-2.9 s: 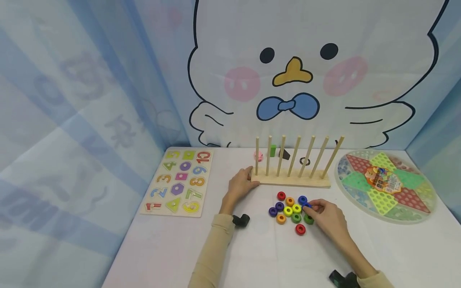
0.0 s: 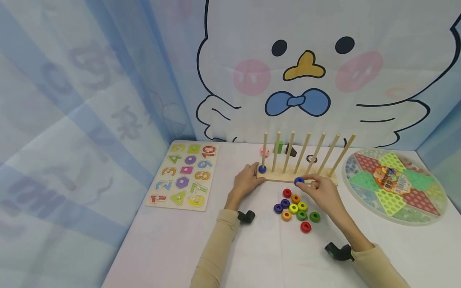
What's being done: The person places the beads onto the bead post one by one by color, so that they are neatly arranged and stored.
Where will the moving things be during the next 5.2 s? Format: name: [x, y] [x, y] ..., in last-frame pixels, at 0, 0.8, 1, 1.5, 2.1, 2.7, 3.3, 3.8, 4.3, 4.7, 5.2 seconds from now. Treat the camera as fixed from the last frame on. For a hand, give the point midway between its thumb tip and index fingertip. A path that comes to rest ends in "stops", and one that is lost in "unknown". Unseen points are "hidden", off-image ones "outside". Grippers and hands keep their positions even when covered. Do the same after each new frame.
blue wooden bead: [299, 181] [271, 125] [268, 129] [262, 165] stops
green wooden bead: [315, 217] [315, 217] [315, 217] [315, 217] [315, 217] [315, 216] [302, 174] [288, 128] [280, 132] [273, 169] [273, 169]
right hand: [299, 180] [271, 127] [268, 130] [275, 143] [307, 189] [313, 213] [300, 174] [286, 130] [279, 132] [286, 145] [297, 193]

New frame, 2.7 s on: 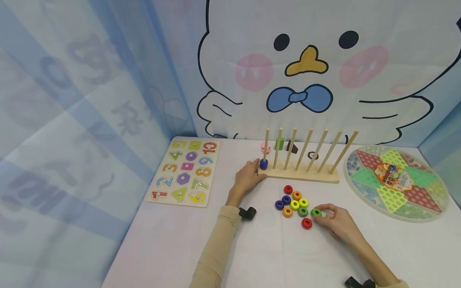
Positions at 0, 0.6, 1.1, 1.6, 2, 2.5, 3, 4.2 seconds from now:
green wooden bead: [316, 213] [303, 171] [290, 124] [281, 129] [274, 167] stops
green wooden bead: [303, 212] [303, 212] [303, 212] [303, 212] [303, 212] [303, 212] [302, 212] [296, 170]
right hand: [314, 210] [302, 170] [289, 126] [281, 129] [288, 142] [299, 190] [303, 208] [296, 169]

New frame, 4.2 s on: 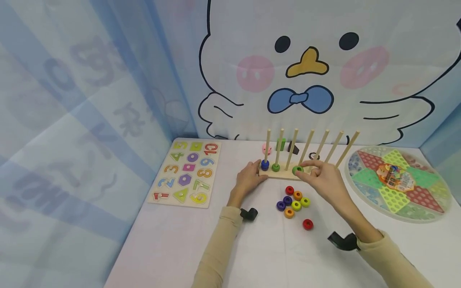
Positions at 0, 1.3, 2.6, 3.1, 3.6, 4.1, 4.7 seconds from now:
green wooden bead: [297, 170] [276, 164] stops
yellow wooden bead: [305, 202] [305, 202] [305, 201] [301, 175] [299, 128] [297, 128] [287, 168]
right hand: [297, 170] [284, 131] [306, 200] [301, 176] [299, 131] [297, 130] [301, 151]

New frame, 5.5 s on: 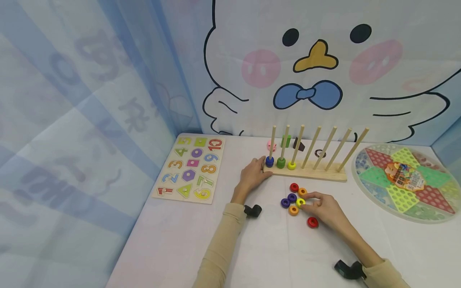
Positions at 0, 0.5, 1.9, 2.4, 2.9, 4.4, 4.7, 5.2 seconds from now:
yellow wooden bead: [300, 202] [300, 195] [296, 159] stops
red wooden bead: [313, 222] [313, 222] [313, 222] [313, 222] [311, 224] [322, 122] [318, 128] [303, 166]
right hand: [302, 201] [301, 194] [307, 130] [310, 181] [308, 211] [318, 122] [318, 126] [311, 157]

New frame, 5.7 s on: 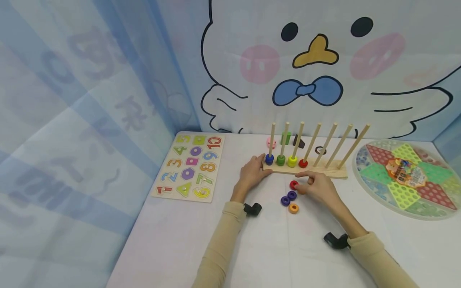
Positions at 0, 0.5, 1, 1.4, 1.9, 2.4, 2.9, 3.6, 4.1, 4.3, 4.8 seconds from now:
red wooden bead: [294, 185] [294, 185] [302, 165] [324, 124] [320, 125] [305, 160] stops
orange wooden bead: [303, 189] [303, 189] [303, 189] [303, 189] [303, 189] [303, 189] [303, 189] [317, 158] [340, 118] [338, 122] [316, 164]
right hand: [297, 180] [294, 184] [302, 166] [323, 126] [320, 126] [318, 151] [304, 187] [317, 158] [338, 121] [336, 122] [331, 136]

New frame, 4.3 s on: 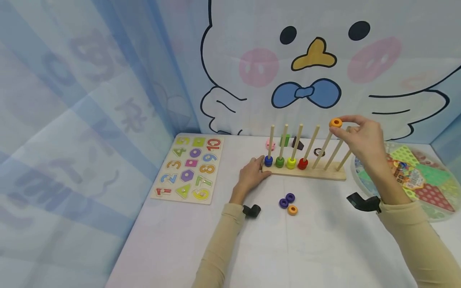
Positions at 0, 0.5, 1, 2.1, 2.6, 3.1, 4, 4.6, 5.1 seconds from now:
orange wooden bead: [336, 123] [314, 166] stops
orange wooden bead: [292, 210] [292, 210] [292, 210] [344, 121] [334, 125] [315, 162] stops
purple wooden bead: [290, 198] [290, 198] [290, 198] [290, 198] [290, 198] [290, 198] [301, 184] [354, 122] [349, 127]
right hand: [335, 124] [330, 137] [295, 199] [340, 124] [333, 125] [313, 156] [302, 182] [352, 124] [349, 127]

